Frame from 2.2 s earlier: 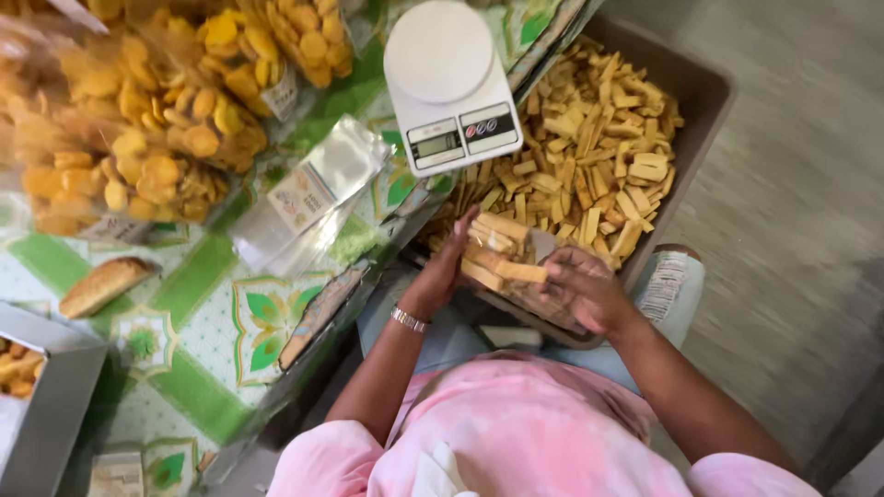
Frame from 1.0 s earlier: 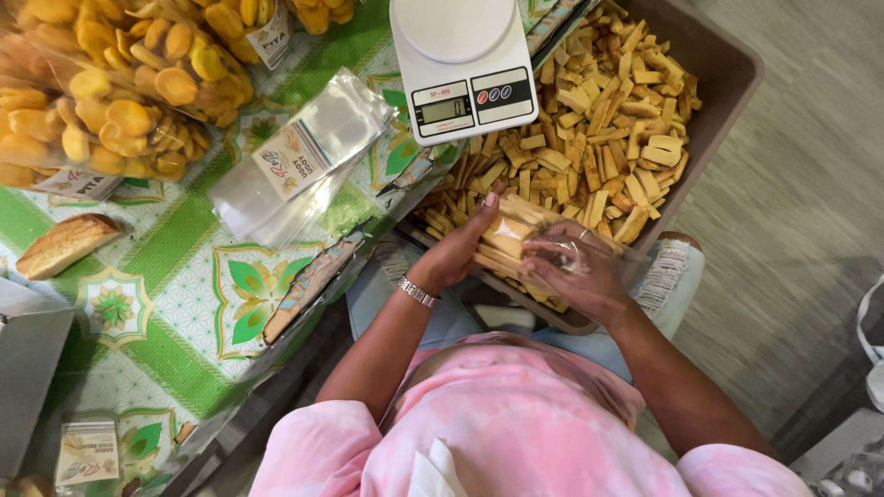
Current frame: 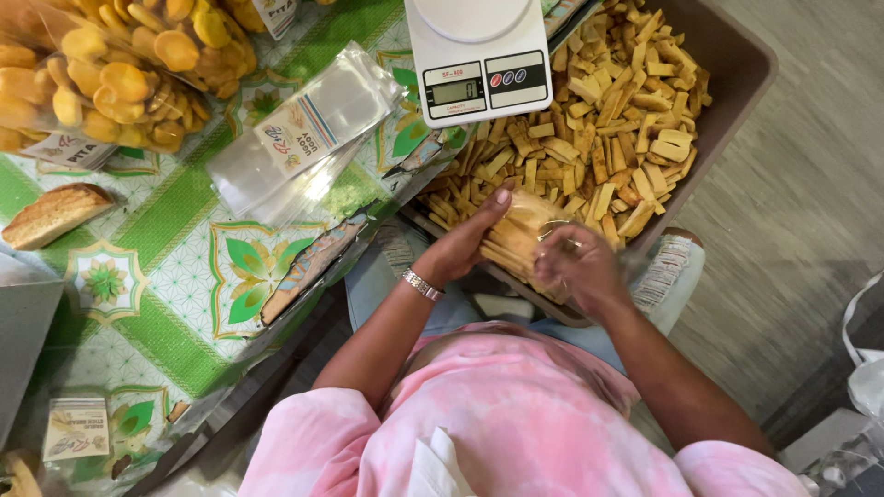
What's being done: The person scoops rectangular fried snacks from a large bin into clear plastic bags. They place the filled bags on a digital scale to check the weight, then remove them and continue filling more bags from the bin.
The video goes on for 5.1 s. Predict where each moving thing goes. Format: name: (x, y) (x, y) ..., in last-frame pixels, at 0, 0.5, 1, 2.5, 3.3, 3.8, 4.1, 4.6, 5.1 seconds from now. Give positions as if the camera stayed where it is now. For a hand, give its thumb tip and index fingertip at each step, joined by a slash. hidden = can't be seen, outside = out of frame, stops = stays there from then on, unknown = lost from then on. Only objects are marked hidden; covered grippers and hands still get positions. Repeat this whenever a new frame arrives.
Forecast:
clear plastic bag of snack sticks: (528, 239) (533, 242) (533, 249) (533, 243) (545, 246) (528, 244) (526, 248) (535, 261) (523, 253)
left hand: (503, 194)/(516, 185) (497, 208)/(509, 175) (497, 195)/(525, 186) (492, 212)/(511, 183) (500, 228)/(521, 177) (486, 259)/(485, 176) (487, 266)/(486, 183) (516, 300)/(513, 201) (493, 258)/(492, 184)
right hand: (543, 246)/(544, 243) (559, 245)/(555, 231) (539, 262)/(531, 240) (555, 258)/(557, 242) (573, 272)/(577, 253) (606, 245)/(599, 248) (607, 247)/(607, 245) (577, 247)/(572, 252) (579, 236)/(553, 224)

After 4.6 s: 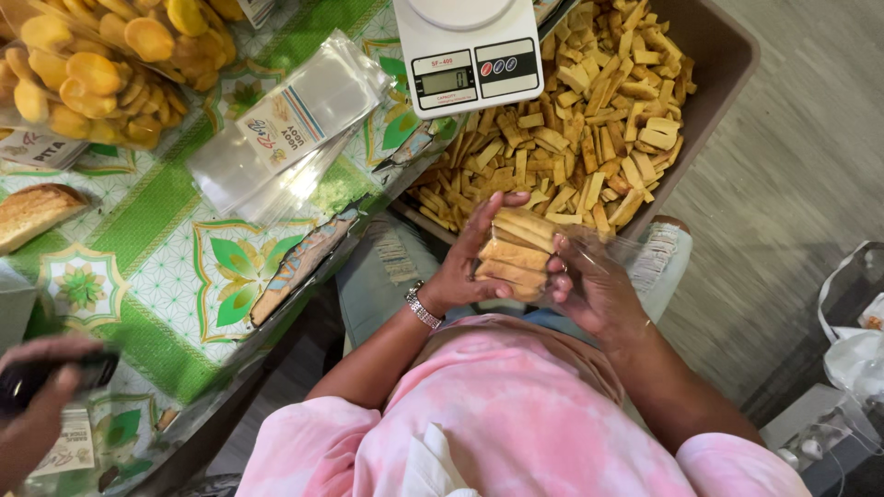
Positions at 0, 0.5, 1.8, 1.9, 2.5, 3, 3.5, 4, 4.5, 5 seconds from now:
clear plastic bag of snack sticks: (525, 255) (513, 248) (465, 238) (467, 236) (515, 183) (522, 176) (548, 212) (503, 171) (459, 176) (449, 181)
left hand: (508, 295)/(502, 196) (484, 253)/(481, 178) (391, 190)/(465, 180) (398, 186)/(470, 179) (438, 170)/(505, 160) (451, 164)/(510, 162) (470, 175)/(525, 159) (443, 152)/(493, 136) (386, 156)/(451, 148) (375, 161)/(439, 154)
right hand: (566, 240)/(561, 246) (568, 230)/(542, 218) (612, 415)/(617, 404) (617, 426)/(618, 414) (647, 397)/(647, 380) (628, 389)/(635, 373) (630, 258)/(617, 227) (733, 169)/(722, 165) (537, 179)/(535, 163) (517, 183)/(514, 156)

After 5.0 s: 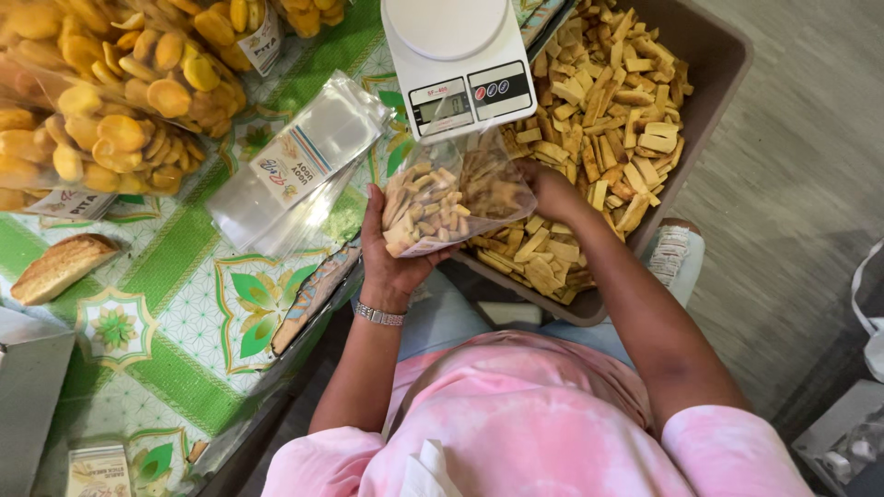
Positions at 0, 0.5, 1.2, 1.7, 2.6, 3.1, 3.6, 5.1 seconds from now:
clear plastic bag of snack sticks: (439, 202) (464, 198) (502, 209) (515, 241) (503, 231) (504, 231) (521, 239) (491, 207)
rectangular fried snack stick: hidden hidden (620, 202) (574, 259) hidden hidden hidden hidden
left hand: (366, 188)/(428, 177) (398, 179)/(458, 174) (433, 178)/(475, 166) (465, 185)/(503, 186) (451, 184)/(480, 166) (451, 181)/(488, 171) (464, 183)/(503, 169) (416, 201)/(447, 135)
right hand: (511, 198)/(507, 172) (508, 210)/(514, 195) (611, 223)/(598, 197) (541, 272)/(536, 254) (568, 261)/(550, 245) (570, 251)/(555, 229) (556, 262)/(546, 243) (588, 240)/(576, 225)

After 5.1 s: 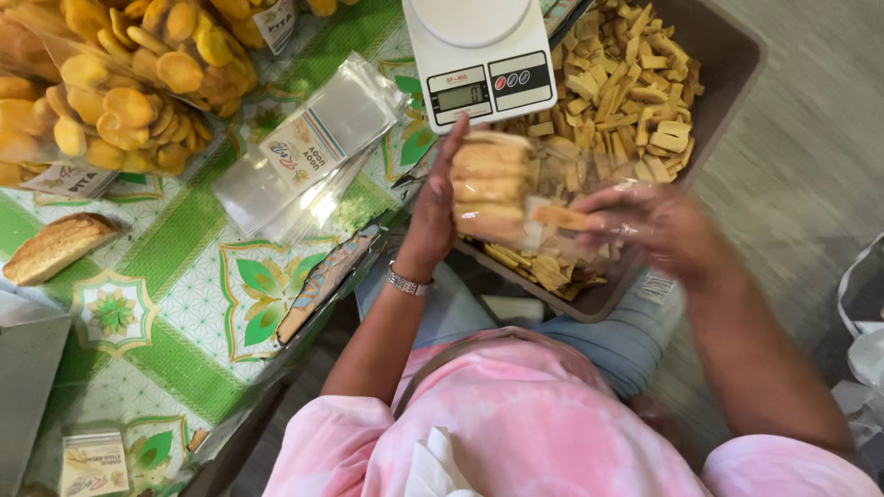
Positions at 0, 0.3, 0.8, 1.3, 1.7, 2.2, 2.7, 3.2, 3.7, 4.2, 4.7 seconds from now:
clear plastic bag of snack sticks: (504, 191) (518, 211) (509, 206) (514, 216) (522, 214) (542, 202) (528, 218) (533, 224) (534, 221) (535, 220) (535, 228)
left hand: (433, 181)/(462, 116) (468, 196)/(487, 124) (456, 182)/(488, 139) (467, 165)/(518, 175) (481, 174)/(513, 174) (468, 186)/(496, 140) (494, 175)/(507, 155) (505, 187)/(522, 168) (502, 180)/(512, 169) (501, 184)/(506, 167) (514, 193)/(516, 175)
right hand: (600, 227)/(587, 212) (550, 236)/(543, 222) (530, 246)/(512, 228) (557, 261)/(530, 244) (551, 232)/(529, 215) (595, 177)/(555, 179) (550, 233)/(543, 209) (552, 242)/(556, 226) (571, 217)/(559, 207) (550, 236)/(551, 239) (546, 261)/(533, 235)

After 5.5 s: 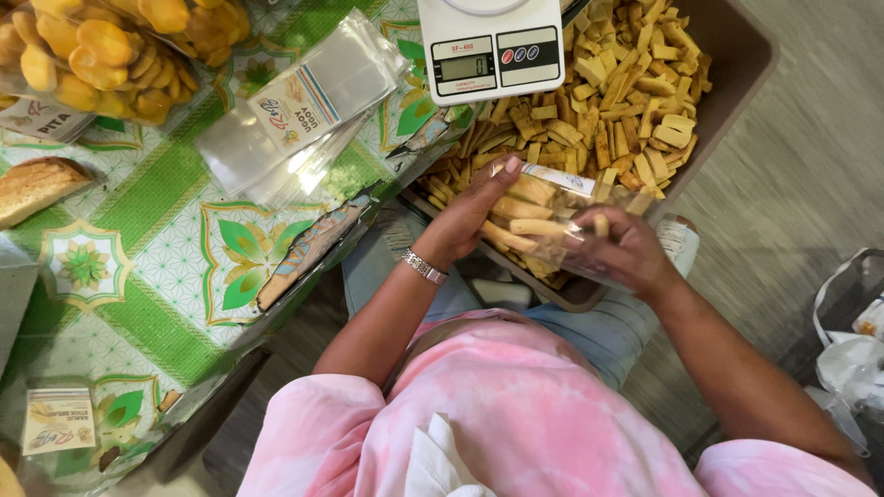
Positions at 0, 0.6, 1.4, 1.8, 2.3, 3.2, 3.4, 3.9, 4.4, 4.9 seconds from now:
clear plastic bag of snack sticks: (539, 215) (538, 208) (453, 239) (414, 243) (425, 243) (493, 216) (494, 212) (513, 216) stops
rectangular fried snack stick: hidden hidden hidden hidden hidden (525, 226) (527, 218) (539, 238) (557, 207) (562, 235)
left hand: (515, 165)/(527, 165) (488, 143)/(526, 146) (412, 223)/(428, 195) (352, 218)/(408, 191) (352, 218)/(421, 179) (439, 152)/(479, 152) (449, 156)/(482, 164) (471, 179)/(491, 158) (467, 166)/(506, 189) (486, 176)/(506, 183)
right hand: (568, 246)/(566, 241) (583, 238)/(575, 219) (570, 172)/(562, 189) (494, 170)/(493, 153) (449, 166)/(448, 140) (559, 232)/(548, 219) (556, 220)/(545, 211) (573, 235)/(562, 225) (588, 224)/(571, 203) (581, 248)/(565, 210)

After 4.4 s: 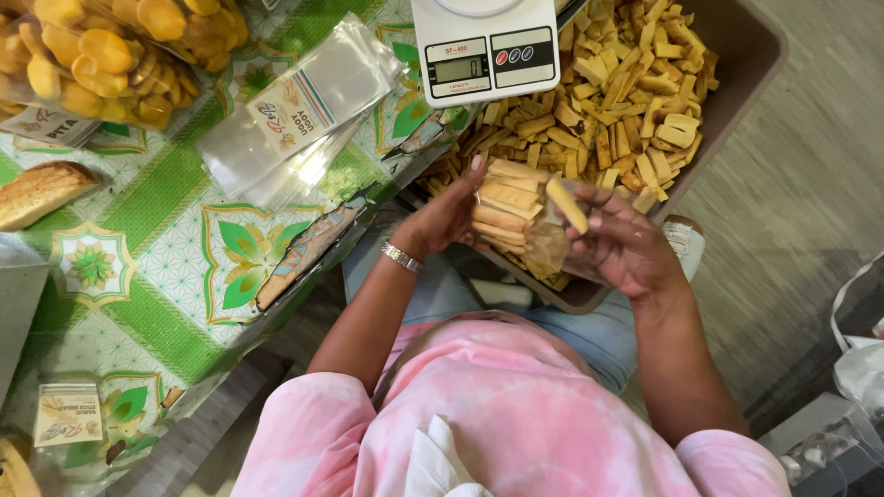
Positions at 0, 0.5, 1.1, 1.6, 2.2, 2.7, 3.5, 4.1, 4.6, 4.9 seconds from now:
clear plastic bag of snack sticks: (517, 213) (522, 216) (525, 222) (532, 216) (541, 222) (543, 220) (541, 230) (547, 230) stops
rectangular fried snack stick: (566, 204) (571, 233) (569, 243) (578, 237) (611, 240) (603, 235) (611, 229) (606, 241) (609, 232) (606, 254)
left hand: (475, 161)/(515, 185) (495, 172)/(515, 178) (496, 170)/(526, 189) (502, 162)/(526, 173) (503, 166)/(521, 167) (517, 175)/(534, 154) (529, 273)/(518, 148) (539, 275)/(525, 160) (543, 275)/(540, 165) (533, 250)/(533, 163)
right hand: (597, 222)/(580, 200) (590, 246)/(574, 207) (544, 251)/(537, 233) (544, 240)/(545, 225) (576, 245)/(577, 242) (567, 246)/(571, 236) (577, 228)/(578, 222) (571, 241)/(578, 234) (589, 234)/(584, 235) (580, 254)/(579, 239)

